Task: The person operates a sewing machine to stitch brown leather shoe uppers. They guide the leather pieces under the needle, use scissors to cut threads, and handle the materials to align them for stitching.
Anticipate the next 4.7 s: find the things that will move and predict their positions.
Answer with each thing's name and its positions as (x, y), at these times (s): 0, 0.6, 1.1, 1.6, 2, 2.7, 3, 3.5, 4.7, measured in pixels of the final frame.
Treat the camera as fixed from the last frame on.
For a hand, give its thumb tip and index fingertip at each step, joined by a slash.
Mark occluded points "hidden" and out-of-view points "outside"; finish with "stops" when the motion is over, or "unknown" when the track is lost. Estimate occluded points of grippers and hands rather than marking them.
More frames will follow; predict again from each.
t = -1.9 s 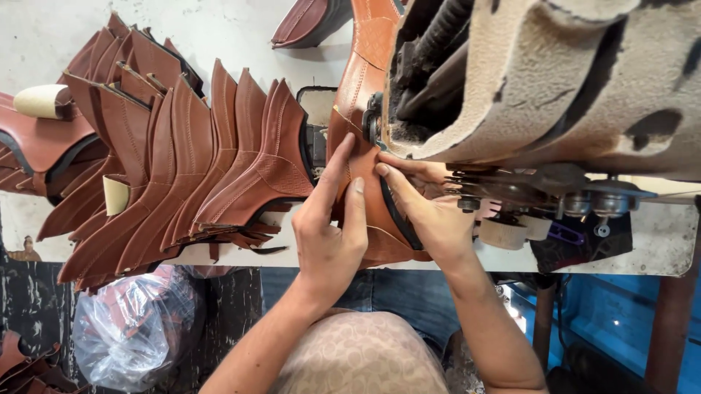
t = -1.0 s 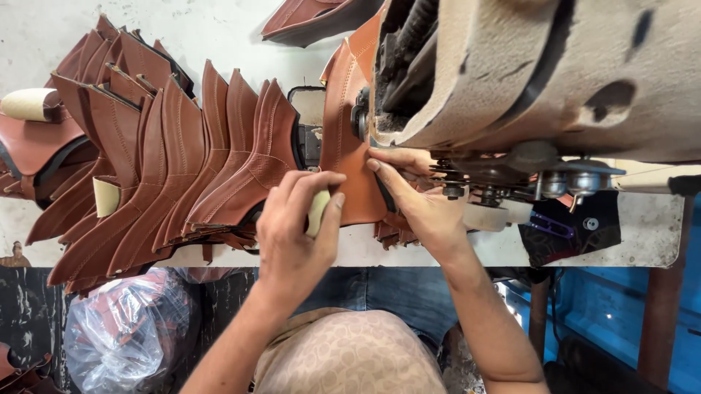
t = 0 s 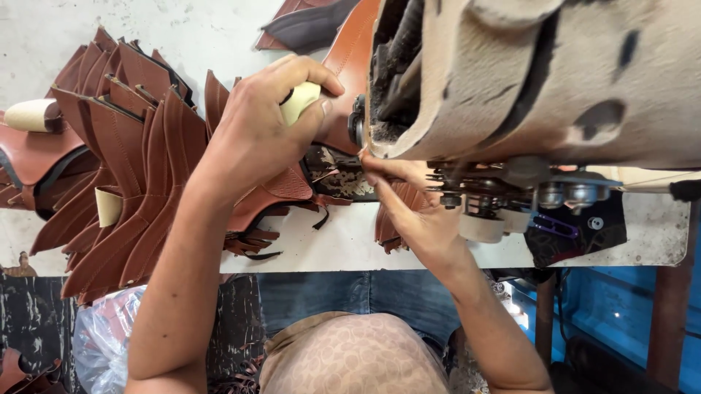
brown leather shoe upper: (343, 96) (311, 158) (321, 133) (335, 135) (337, 109) (337, 62) stops
brown leather shoe upper: hidden hidden hidden hidden (432, 228) (360, 200) (361, 196) (351, 159) (347, 88)
left hand: (330, 105)/(329, 87) (335, 192)/(327, 174) (334, 173)/(318, 135) (337, 194)/(306, 147) (331, 160)/(312, 107) (341, 192)/(333, 147) (344, 170)/(338, 131) (331, 212)/(336, 196) (330, 97)/(332, 84)
right hand: (374, 184)/(366, 165) (385, 170)/(387, 157) (377, 174)/(371, 156) (385, 172)/(381, 159) (437, 178)/(446, 167) (376, 176)/(376, 158) (377, 169)/(374, 150) (379, 169)/(374, 152) (372, 185)/(366, 161)

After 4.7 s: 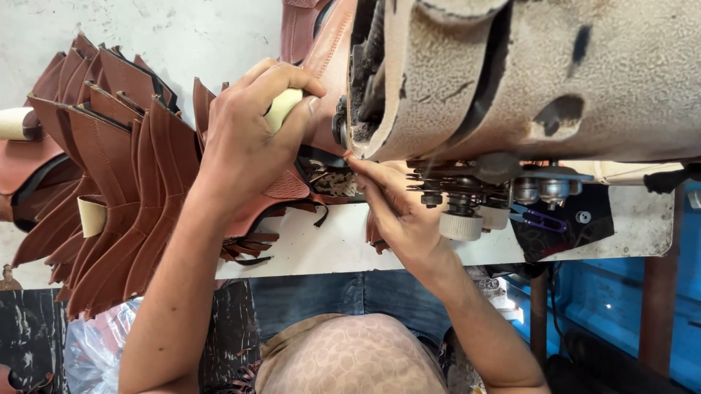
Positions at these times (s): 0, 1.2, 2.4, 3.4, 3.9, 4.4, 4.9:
brown leather shoe upper: (329, 93) (303, 131) (294, 27) stops
brown leather shoe upper: hidden hidden (388, 200) (339, 173) (337, 156) (333, 138) (326, 93)
left hand: (311, 103)/(313, 90) (325, 185)/(278, 139) (355, 208)/(350, 178) (346, 181)/(337, 177) (321, 197)/(323, 178) (310, 140)/(314, 121) (309, 107)/(310, 96)
right hand: (359, 189)/(352, 165) (368, 176)/(358, 159) (385, 203)/(399, 177) (367, 170)/(360, 152) (369, 170)/(361, 154) (368, 168)/(359, 160) (363, 185)/(351, 164)

